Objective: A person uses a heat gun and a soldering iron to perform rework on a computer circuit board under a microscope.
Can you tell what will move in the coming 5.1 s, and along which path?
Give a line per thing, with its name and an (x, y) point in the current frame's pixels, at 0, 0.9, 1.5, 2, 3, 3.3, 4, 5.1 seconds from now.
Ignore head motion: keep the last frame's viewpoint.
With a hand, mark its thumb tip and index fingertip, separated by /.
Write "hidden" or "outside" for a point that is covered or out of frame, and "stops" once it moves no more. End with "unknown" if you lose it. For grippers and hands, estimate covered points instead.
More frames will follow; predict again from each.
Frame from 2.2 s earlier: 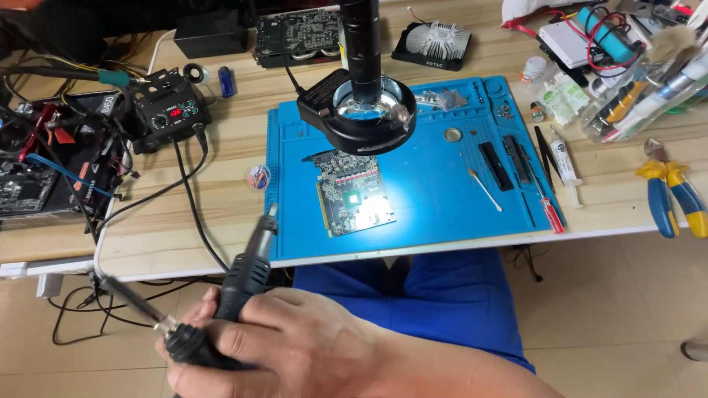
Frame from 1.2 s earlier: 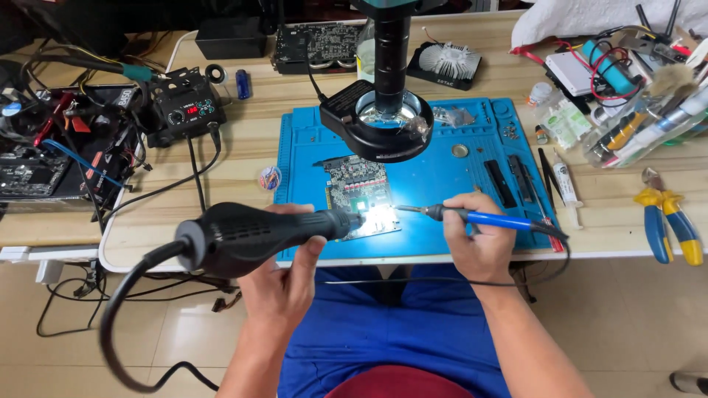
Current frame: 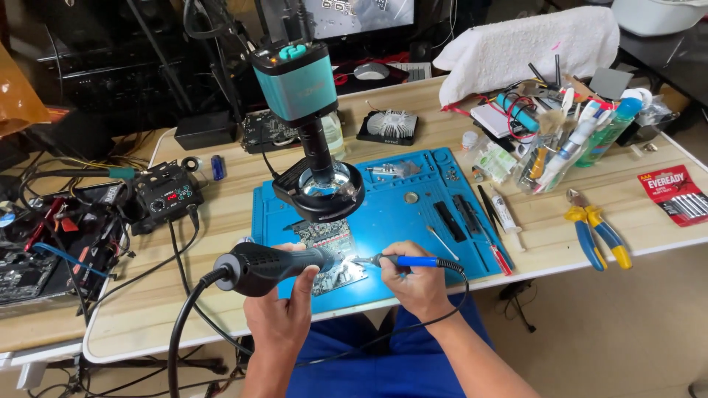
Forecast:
black heat gun: (271, 266) (192, 344) (188, 340) (198, 332) (267, 274) (270, 269) (275, 268) (210, 302)
blue-handled soldering iron: (406, 261) (381, 286) (374, 286) (387, 281) (416, 263) stops
left hand: (312, 273)/(292, 249) (247, 315)/(221, 294) (242, 313)/(218, 291) (252, 307)/(238, 283) (311, 277)/(286, 258) (310, 271)/(284, 248) (313, 269)/(286, 246) (248, 277)/(235, 261)
right hand: (385, 261)/(384, 258) (368, 280)/(364, 265) (366, 275)/(360, 265) (373, 275)/(370, 253) (393, 257)/(388, 253) (395, 259)/(393, 254) (390, 264)/(391, 260) (395, 260)/(396, 254)

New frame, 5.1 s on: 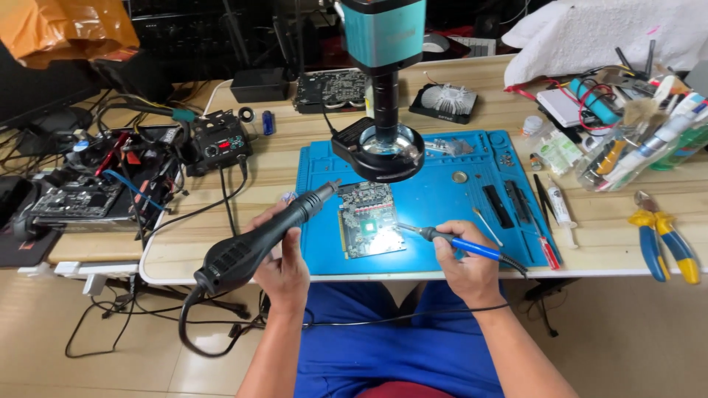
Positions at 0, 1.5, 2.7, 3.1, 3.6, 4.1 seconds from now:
black heat gun: (260, 243) (281, 210) (301, 217) (310, 207) (317, 204) (318, 203)
blue-handled soldering iron: (460, 243) (447, 204) (455, 228) (450, 229) stops
left hand: (298, 226)/(286, 209) (297, 206)/(276, 198) (345, 224)/(329, 207) (347, 215)/(328, 196) (351, 213)/(331, 193) (352, 209)/(337, 198)
right hand: (438, 234)/(439, 229) (435, 215)/(434, 205) (432, 222)/(431, 218) (427, 224)/(426, 220) stops

